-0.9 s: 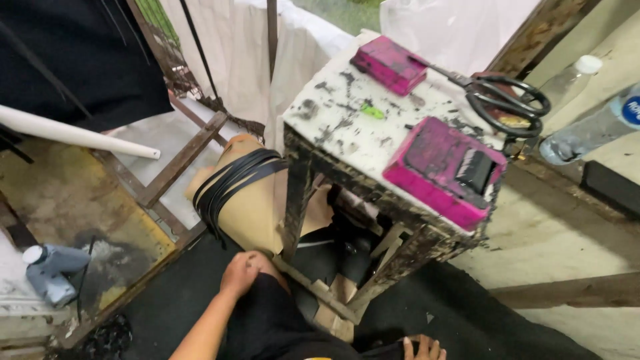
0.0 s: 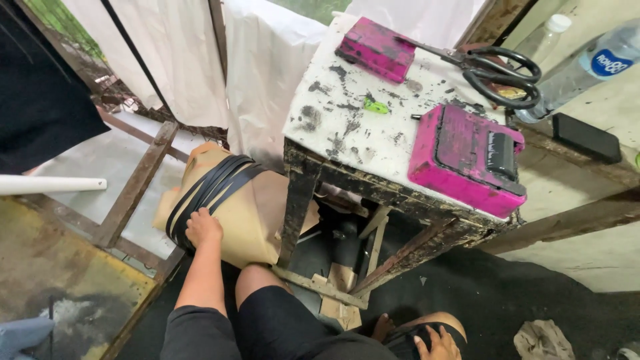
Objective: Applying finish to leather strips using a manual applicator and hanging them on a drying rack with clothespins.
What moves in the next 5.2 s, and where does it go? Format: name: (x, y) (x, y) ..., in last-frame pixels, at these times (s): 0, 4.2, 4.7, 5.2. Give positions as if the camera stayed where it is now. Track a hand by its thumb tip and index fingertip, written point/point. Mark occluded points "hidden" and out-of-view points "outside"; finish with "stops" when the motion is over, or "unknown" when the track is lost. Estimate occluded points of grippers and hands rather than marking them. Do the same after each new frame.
long black leather strip: hidden (540, 327) (418, 358) outside
left hand: (215, 217)/(206, 213) (119, 121)/(125, 149) (277, 209)/(296, 194) (345, 217)/(358, 201)
right hand: (415, 332)/(427, 326) (622, 297)/(639, 280) (577, 287)/(586, 274) (563, 286)/(636, 273)

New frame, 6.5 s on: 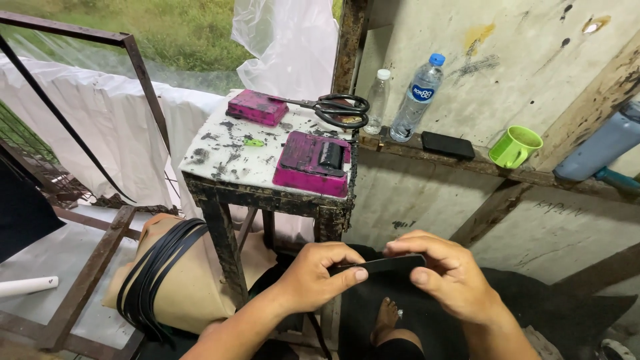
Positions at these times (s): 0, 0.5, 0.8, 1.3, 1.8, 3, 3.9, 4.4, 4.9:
long black leather strip: (345, 268) (335, 275) (307, 266) (216, 202) (197, 67) (192, 71) (120, 69) (130, 89) (165, 112)
left hand: (366, 272)/(367, 272) (336, 283)/(337, 278) (296, 270)/(305, 266) (189, 207)/(196, 199) (186, 67)/(185, 63) (180, 68)/(177, 61) (99, 66)/(97, 62) (115, 89)/(112, 89) (155, 116)/(153, 112)
right hand: (413, 272)/(391, 249) (378, 284)/(357, 264) (392, 263)/(392, 267) (415, 235)/(427, 237) (367, 147)/(365, 144) (341, 143)/(344, 143) (332, 151)/(322, 138) (333, 153)/(323, 148) (350, 159)/(338, 155)

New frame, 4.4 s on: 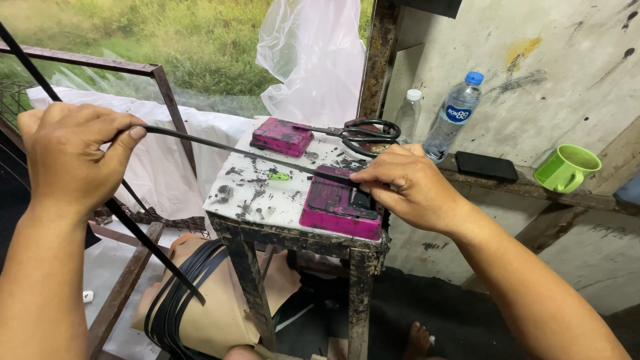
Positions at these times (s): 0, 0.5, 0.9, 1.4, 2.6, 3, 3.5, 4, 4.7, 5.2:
long black leather strip: (155, 130) (190, 150) (217, 160) (250, 169) (329, 179) (354, 182) (371, 179) (401, 196) (314, 171) (303, 168)
left hand: (142, 126)/(139, 127) (180, 151)/(178, 146) (206, 162)/(204, 157) (240, 170)/(239, 166) (322, 181)/(319, 179) (347, 187)/(348, 180) (365, 179)/(369, 177) (398, 196)/(403, 195) (255, 162)/(260, 156) (240, 159)/(240, 155)
right hand: (362, 187)/(351, 182) (381, 193)/(368, 189) (412, 194)/(397, 191) (453, 198)/(436, 196) (551, 221)/(537, 217) (572, 227)/(565, 221) (560, 239)/(540, 228) (483, 228)/(458, 222) (407, 187)/(390, 182) (385, 180)/(369, 178)

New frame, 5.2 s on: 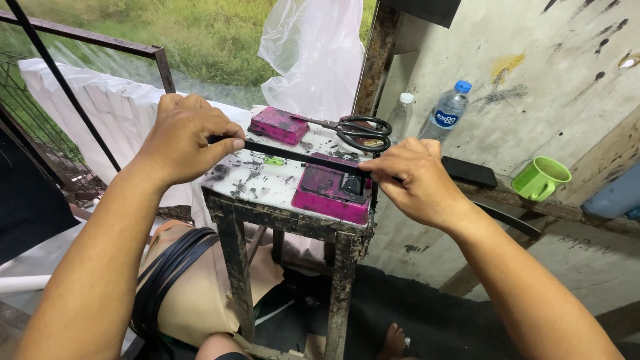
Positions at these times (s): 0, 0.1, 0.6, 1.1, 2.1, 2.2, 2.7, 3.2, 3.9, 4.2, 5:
long black leather strip: (300, 157) (300, 157) (329, 167) (374, 179) (401, 191) (399, 188) (400, 190) (352, 168) (346, 170) (369, 176) (424, 191)
left hand: (240, 144)/(240, 140) (240, 142)/(239, 139) (271, 154)/(272, 148) (320, 168)/(320, 161) (379, 177)/(377, 174) (382, 177)/(381, 176) (378, 178)/(383, 173) (262, 147)/(266, 141) (261, 149)/(262, 142) (286, 157)/(288, 152) (345, 176)/(346, 169)
right hand: (377, 175)/(362, 171) (374, 175)/(360, 171) (406, 182)/(391, 181) (454, 199)/(441, 196) (468, 232)/(454, 230) (471, 228)/(454, 229) (422, 197)/(405, 181) (405, 183)/(391, 175) (403, 180)/(389, 178) (426, 188)/(413, 185) (492, 208)/(468, 201)

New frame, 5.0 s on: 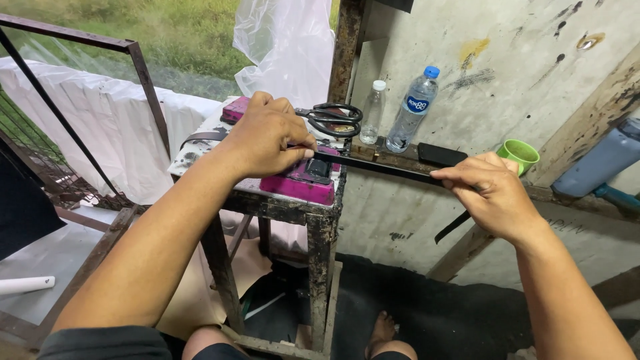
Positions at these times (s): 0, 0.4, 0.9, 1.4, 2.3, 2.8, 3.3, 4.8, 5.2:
long black leather strip: (390, 170) (397, 176) (392, 170) (364, 164) (331, 155) (370, 164) (398, 170) (372, 162) (352, 156)
left hand: (314, 157)/(315, 151) (327, 153)/(327, 154) (348, 151)/(349, 150) (290, 143)/(295, 136) (244, 142)/(246, 136) (284, 151)/(284, 146) (313, 156)/(315, 152) (247, 132)/(252, 126) (233, 133)/(233, 130)
right hand: (456, 184)/(433, 178) (453, 189)/(438, 182) (422, 176)/(403, 173) (383, 169)/(369, 161) (353, 159)/(340, 155) (392, 167)/(383, 163) (421, 173)/(410, 170) (388, 168)/(376, 158) (370, 161)/(358, 155)

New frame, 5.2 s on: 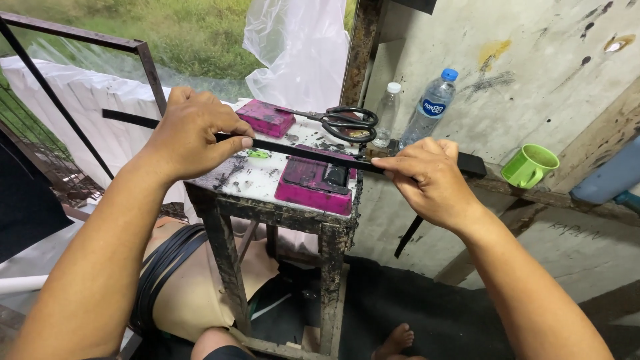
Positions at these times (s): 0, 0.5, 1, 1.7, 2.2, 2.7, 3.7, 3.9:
long black leather strip: (372, 167) (386, 174) (426, 185) (458, 203) (456, 206) (442, 222) (417, 216) (430, 218)
left hand: (249, 142)/(249, 138) (266, 149)/(266, 143) (310, 161)/(310, 155) (345, 159)/(344, 158) (365, 153)/(368, 151) (324, 151)/(330, 145) (257, 146)/(256, 142) (272, 150)/(271, 146)
right hand: (390, 171)/(377, 165) (404, 176)/(393, 171) (446, 188)/(433, 183) (470, 206)/(456, 195) (456, 192)/(436, 188) (419, 182)/(404, 177) (401, 176)/(390, 173) (415, 180)/(405, 176)

